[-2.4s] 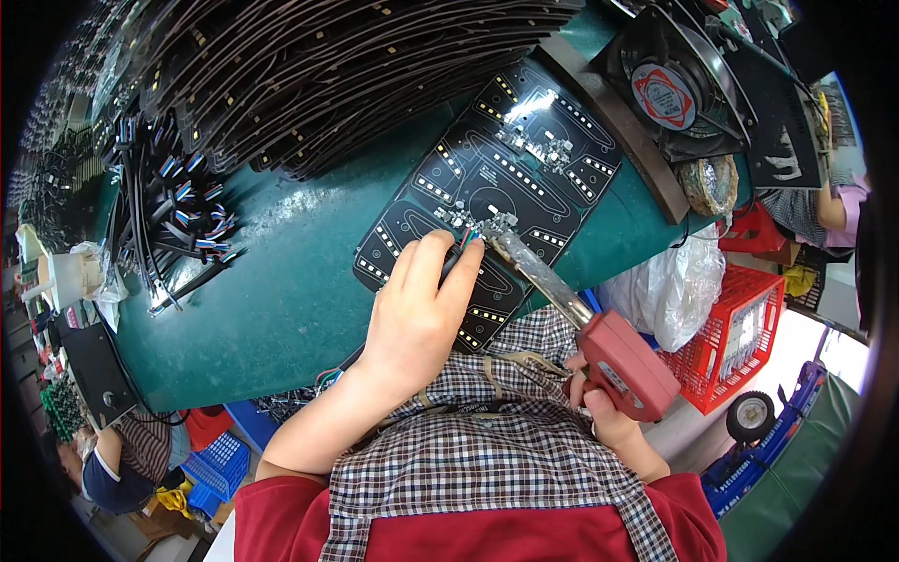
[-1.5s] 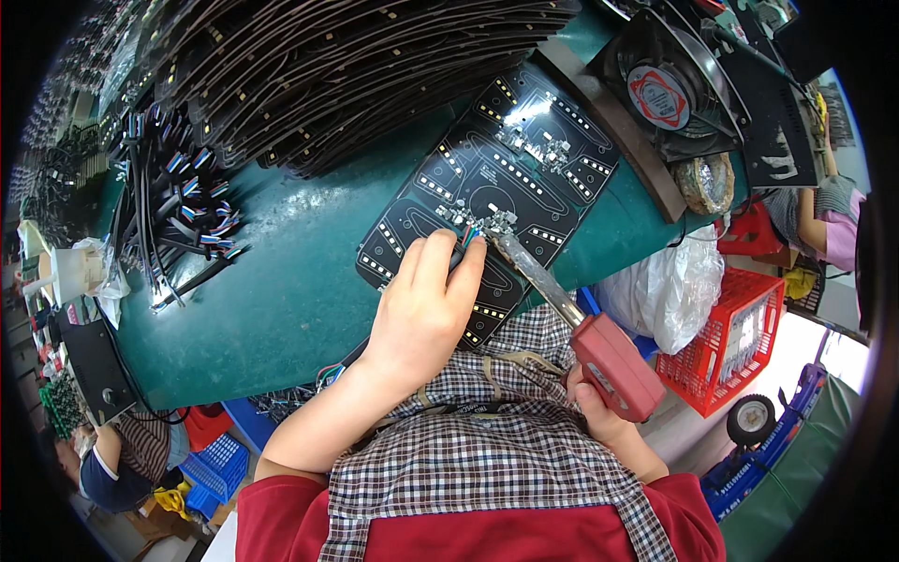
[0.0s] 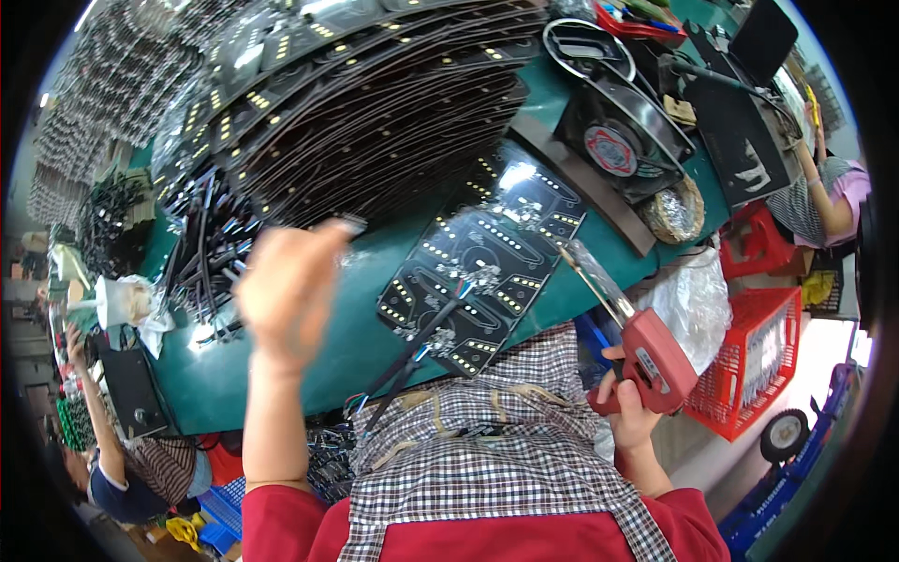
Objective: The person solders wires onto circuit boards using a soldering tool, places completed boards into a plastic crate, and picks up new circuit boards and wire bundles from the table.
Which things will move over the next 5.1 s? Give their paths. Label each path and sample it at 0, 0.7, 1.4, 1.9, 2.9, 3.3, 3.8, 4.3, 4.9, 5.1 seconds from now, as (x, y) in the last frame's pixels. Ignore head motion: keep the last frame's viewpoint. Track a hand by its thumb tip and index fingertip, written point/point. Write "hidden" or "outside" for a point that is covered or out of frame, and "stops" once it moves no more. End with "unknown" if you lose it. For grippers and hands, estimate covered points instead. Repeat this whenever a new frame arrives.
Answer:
red soldering gun: (648, 344) (629, 296) (620, 303) (625, 298) (616, 314) (625, 290) (617, 304) (656, 300) (640, 314) (637, 316)
black cable with colored leads: (346, 228) (377, 332) (376, 334) (380, 339) (382, 339) (383, 339) (383, 339) (393, 339) (406, 353) (408, 351)
left hand: (330, 253)/(341, 229) (485, 266)/(504, 226) (487, 267)/(502, 225) (491, 264)/(501, 227) (491, 260)/(498, 229) (491, 262)/(497, 230) (493, 259)/(498, 229) (489, 267)/(495, 230) (505, 275)/(516, 236) (505, 273)/(517, 235)
right hand: (621, 385)/(634, 336) (621, 339)/(610, 302) (600, 344)/(608, 289) (613, 342)/(610, 302) (590, 358)/(608, 301) (617, 336)/(606, 302) (593, 351)/(601, 297) (642, 355)/(639, 298) (620, 365)/(618, 317) (617, 365)/(614, 325)

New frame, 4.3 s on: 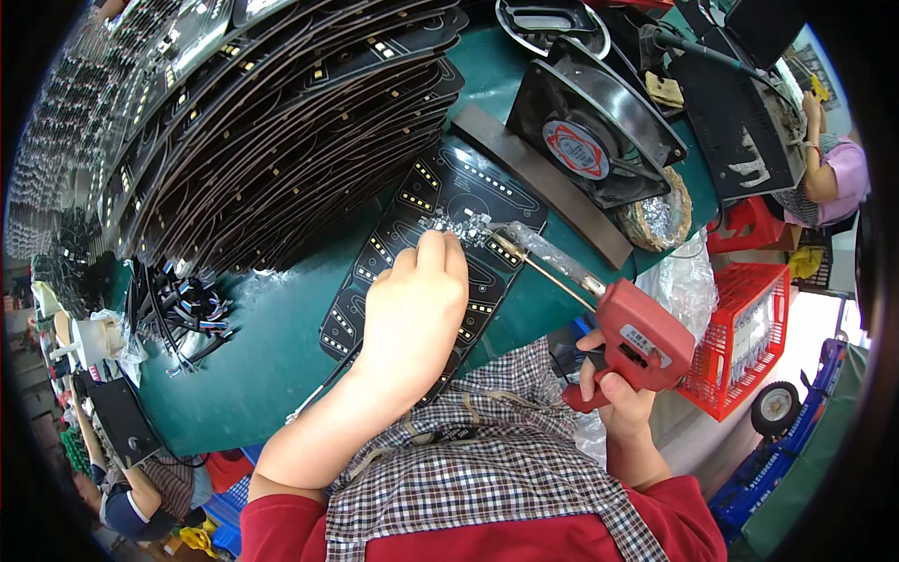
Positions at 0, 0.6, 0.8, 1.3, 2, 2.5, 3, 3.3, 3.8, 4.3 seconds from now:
red soldering gun: (628, 318) (610, 331) (607, 332) (599, 346) (606, 347) (604, 347) (590, 356) (632, 351) (728, 410) hidden
black LED circuit board: (441, 261) (441, 261) (441, 261) (441, 261) (441, 261) (441, 261) (441, 261) (449, 270) (428, 310) (315, 482)
black cable with colored leads: (337, 371) (351, 386) (352, 384) (350, 383) (351, 379) (353, 381) (353, 383) (351, 385) (332, 410) (292, 526)
left hand: (436, 284)/(440, 242) (454, 291)/(463, 248) (454, 289)/(464, 247) (457, 290)/(469, 252) (462, 294)/(474, 252) (464, 294)/(478, 254) (464, 289)/(477, 253) (468, 286)/(478, 251) (428, 395)/(448, 359) (321, 518)/(311, 507)
right hand: (609, 382)/(609, 311) (585, 389)/(586, 331) (581, 388)/(581, 341) (560, 394)/(575, 339) (569, 399)/(585, 333) (567, 402)/(583, 329) (549, 401)/(575, 345) (592, 400)/(610, 337) (694, 470)/(712, 389) unknown

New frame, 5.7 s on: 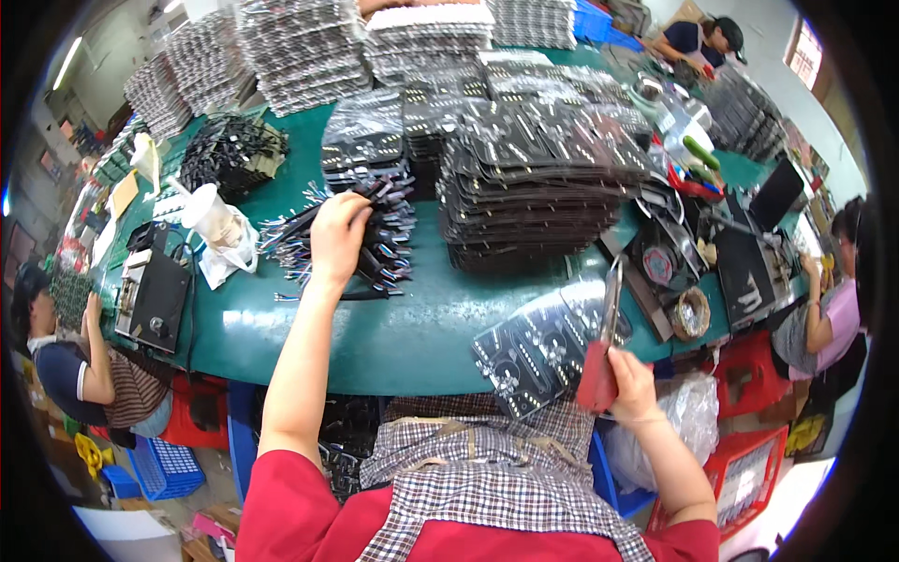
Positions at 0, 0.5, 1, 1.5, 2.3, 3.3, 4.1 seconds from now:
red soldering gun: (600, 362) (588, 359) (638, 422) (603, 442) (600, 443) (709, 420) (727, 354)
black LED circuit board: (548, 347) (553, 333) (560, 329) stops
black cable with colored leads: (362, 200) (394, 399) (480, 378) (480, 379) hidden hidden hidden
left hand: (362, 208)/(361, 200) (466, 381)/(481, 370) (473, 389)/(494, 367) (478, 390)/(501, 364) unknown
right hand: (605, 377)/(607, 347) (563, 387)/(604, 343) (592, 459)/(616, 407) (573, 473)/(589, 430) (563, 482)/(578, 445) (683, 447)/(697, 415) (714, 378)/(728, 351)

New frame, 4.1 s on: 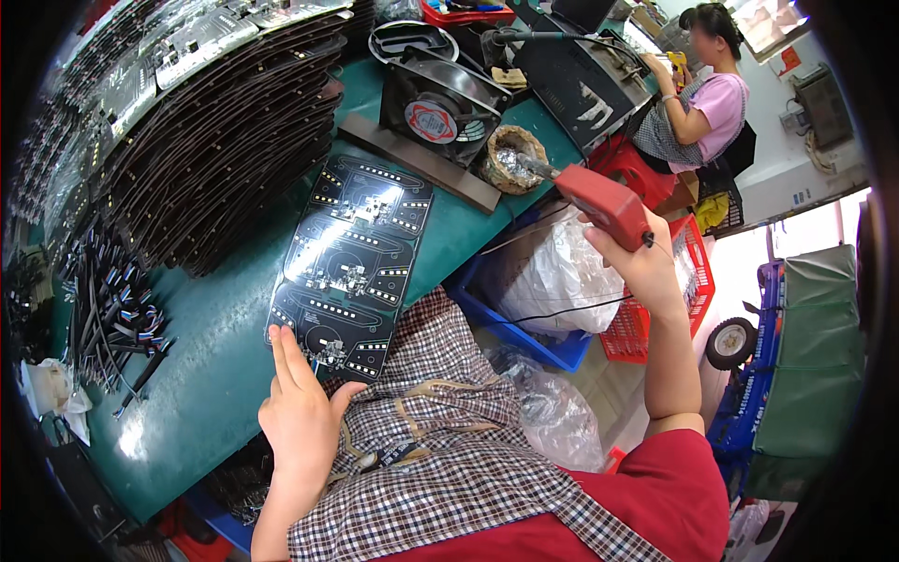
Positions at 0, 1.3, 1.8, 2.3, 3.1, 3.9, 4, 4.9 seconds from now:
red soldering gun: (593, 197) (506, 398) (481, 387) (482, 385) (490, 394) (505, 394) (497, 395) (513, 387)
left hand: (354, 388)/(280, 331) (333, 392)/(336, 367) (334, 389)/(335, 367) (335, 397)/(332, 369) (332, 401)/(332, 369) (337, 400)/(331, 367) stops
right hand: (588, 235)/(593, 192) (488, 449)/(488, 379) (477, 435)/(464, 394) (473, 433)/(468, 403) (475, 444)/(471, 380) (481, 442)/(479, 392) (482, 438)/(474, 386) (483, 439)/(481, 389)

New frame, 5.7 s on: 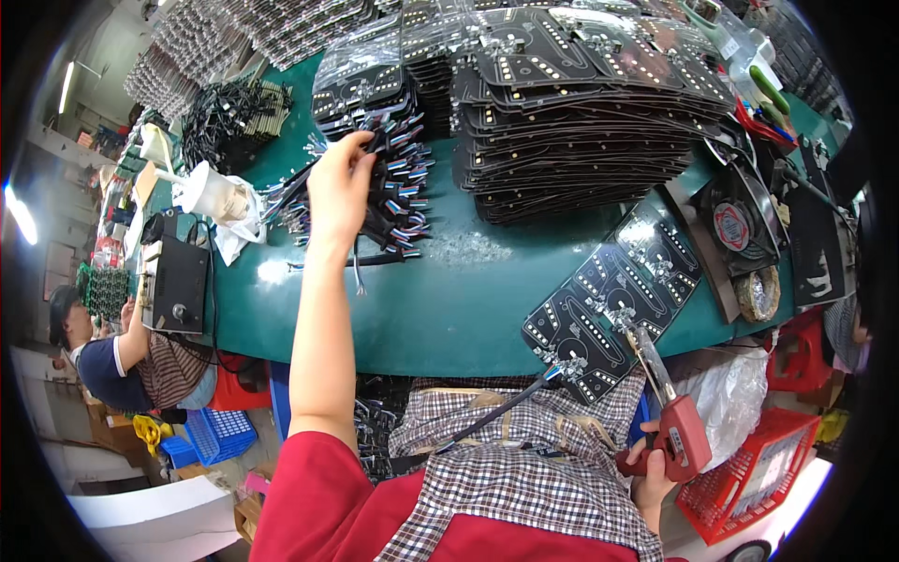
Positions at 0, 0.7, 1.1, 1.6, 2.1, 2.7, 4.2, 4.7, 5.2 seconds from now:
black cable with colored leads: (372, 143) (531, 307) (586, 327) (591, 328) (591, 330) (589, 328) (578, 331) (576, 336) (574, 337)
left hand: (371, 158)/(366, 137) (540, 312)/(549, 299) (570, 336)/(590, 321) (572, 340)/(592, 321) (574, 339)/(594, 320) (576, 339)/(591, 320) (573, 352)/(596, 320) (577, 351)/(599, 328) (578, 347)/(598, 328)

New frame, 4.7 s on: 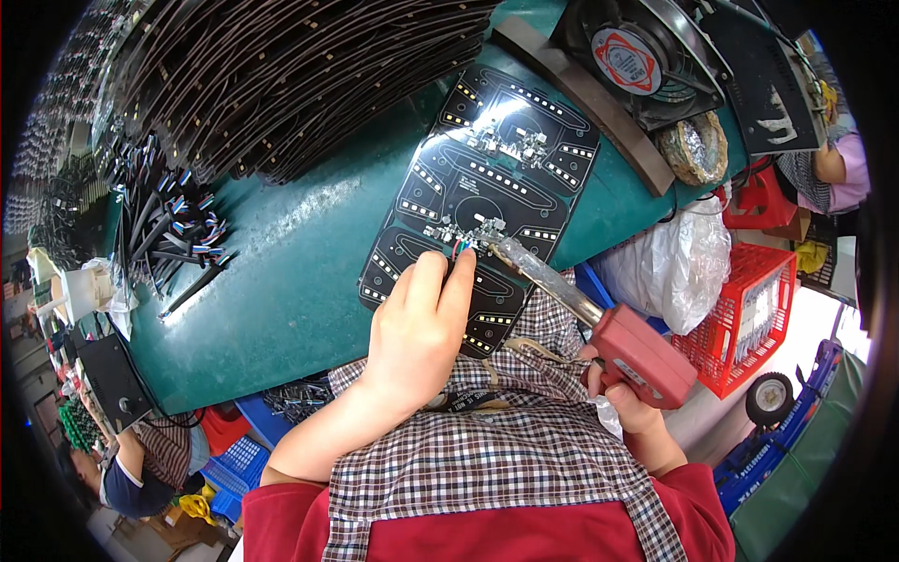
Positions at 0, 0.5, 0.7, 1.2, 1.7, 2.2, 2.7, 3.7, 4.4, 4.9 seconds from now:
red soldering gun: (625, 339) (611, 334) (609, 336) (621, 342) (612, 342) (627, 346) (615, 337) (667, 301) (678, 301) (675, 273)
black cable with colored leads: (451, 264) (449, 267) (448, 269) (451, 270) (452, 273) (453, 273) (459, 269) (425, 333) stops
black cable with colored leads: hidden hidden hidden hidden hidden hidden hidden hidden (104, 246) (490, 171)
left hand: (449, 291)/(465, 256) (449, 286)/(463, 255) (448, 287)/(463, 257) (451, 290)/(467, 258) (452, 290)/(468, 256) (452, 291)/(469, 254) (453, 298)/(466, 251) (227, 236)/(210, 216) (90, 252)/(80, 233) (483, 213)/(498, 166)
right hand: (596, 392)/(600, 324) (581, 388)/(589, 318) (575, 387)/(590, 325) (577, 398)/(592, 338) (576, 392)/(583, 341) (584, 397)/(584, 353) (587, 391)/(592, 332) (651, 346)/(646, 298) (660, 351)/(659, 285) (658, 331)/(646, 263)

